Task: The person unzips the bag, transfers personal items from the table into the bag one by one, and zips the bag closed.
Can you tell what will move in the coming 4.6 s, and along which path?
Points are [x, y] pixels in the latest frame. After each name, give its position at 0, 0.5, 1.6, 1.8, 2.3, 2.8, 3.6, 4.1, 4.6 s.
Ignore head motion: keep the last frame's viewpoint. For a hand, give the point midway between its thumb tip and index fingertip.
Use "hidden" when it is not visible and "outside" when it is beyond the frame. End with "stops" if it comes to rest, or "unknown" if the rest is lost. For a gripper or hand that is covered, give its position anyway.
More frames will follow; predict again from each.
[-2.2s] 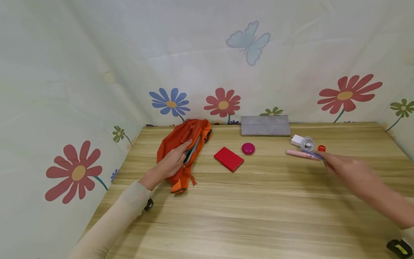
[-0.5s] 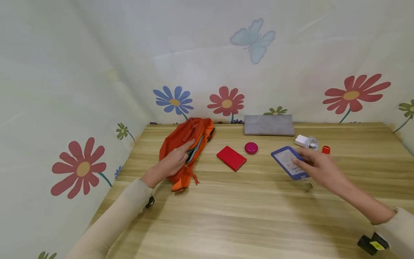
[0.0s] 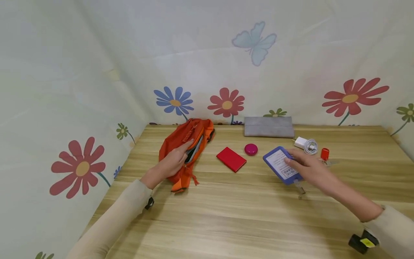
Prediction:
blue ID badge holder: [283, 165] [276, 167] [247, 155] [241, 150] [222, 148] [212, 146] [206, 143] [201, 140] [199, 139]
right hand: [277, 154] [273, 161] [250, 152] [244, 148] [224, 146] [213, 146] [207, 143] [201, 140] [197, 138]

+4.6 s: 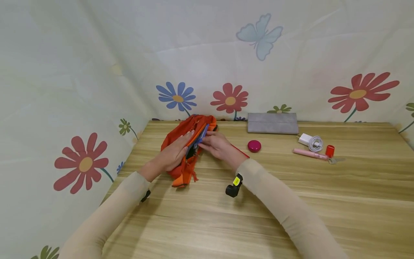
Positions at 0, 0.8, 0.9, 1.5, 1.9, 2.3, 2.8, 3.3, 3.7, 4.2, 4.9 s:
blue ID badge holder: [202, 135] [199, 140] [196, 145] stops
right hand: [200, 135] [201, 143] [199, 144] [193, 146] [187, 153] [211, 143] [248, 133] [262, 129] stops

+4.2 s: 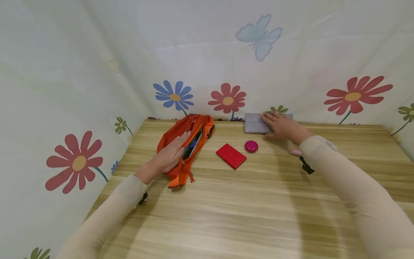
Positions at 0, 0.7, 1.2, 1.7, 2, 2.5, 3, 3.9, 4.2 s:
long gray wallet: [269, 124] [268, 126] [270, 125] [274, 123] [274, 124] [271, 123] [268, 125] [263, 126] [255, 120]
right hand: [257, 126] [258, 127] [258, 128] [263, 124] [265, 124] [262, 124] [259, 124] [255, 125] [252, 119]

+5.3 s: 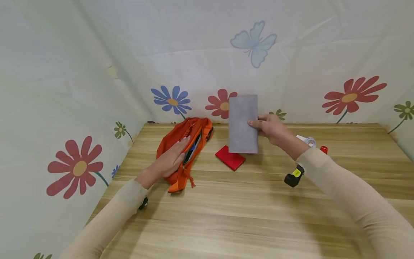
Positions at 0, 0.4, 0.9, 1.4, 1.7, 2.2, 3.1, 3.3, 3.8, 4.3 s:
long gray wallet: [243, 124] [237, 135] [216, 153] [204, 152] [204, 150] [214, 149] [204, 149] [205, 151] [202, 148] [198, 148]
right hand: [244, 121] [238, 131] [218, 146] [206, 142] [205, 140] [212, 138] [203, 137] [207, 142] [207, 141] [202, 141]

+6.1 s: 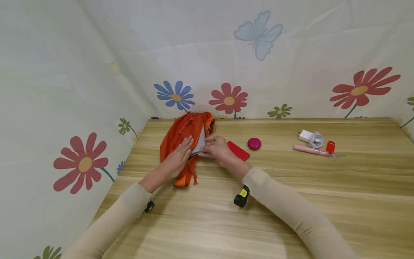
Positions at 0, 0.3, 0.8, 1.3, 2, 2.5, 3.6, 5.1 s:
long gray wallet: [199, 143] [198, 145] [195, 149] [191, 153] stops
red card case: [237, 151] [237, 151] [237, 151] [237, 151] [231, 153] [227, 153] hidden [219, 143]
right hand: [198, 143] [191, 147] [194, 156] [225, 150] [225, 154] [223, 154] [226, 148] [221, 142]

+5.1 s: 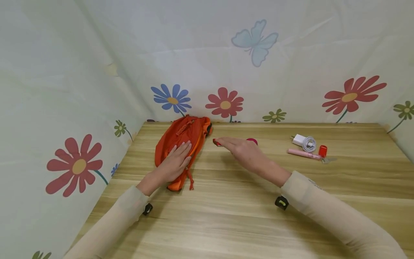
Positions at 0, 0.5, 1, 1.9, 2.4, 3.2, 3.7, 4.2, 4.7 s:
red card case: [219, 143] [222, 144] [218, 142] [215, 146] [204, 143] [192, 148] [192, 150] [189, 150] hidden
right hand: [217, 145] [216, 138] [216, 133] [216, 138] [207, 137] [197, 142] [202, 137] [201, 136] [197, 162]

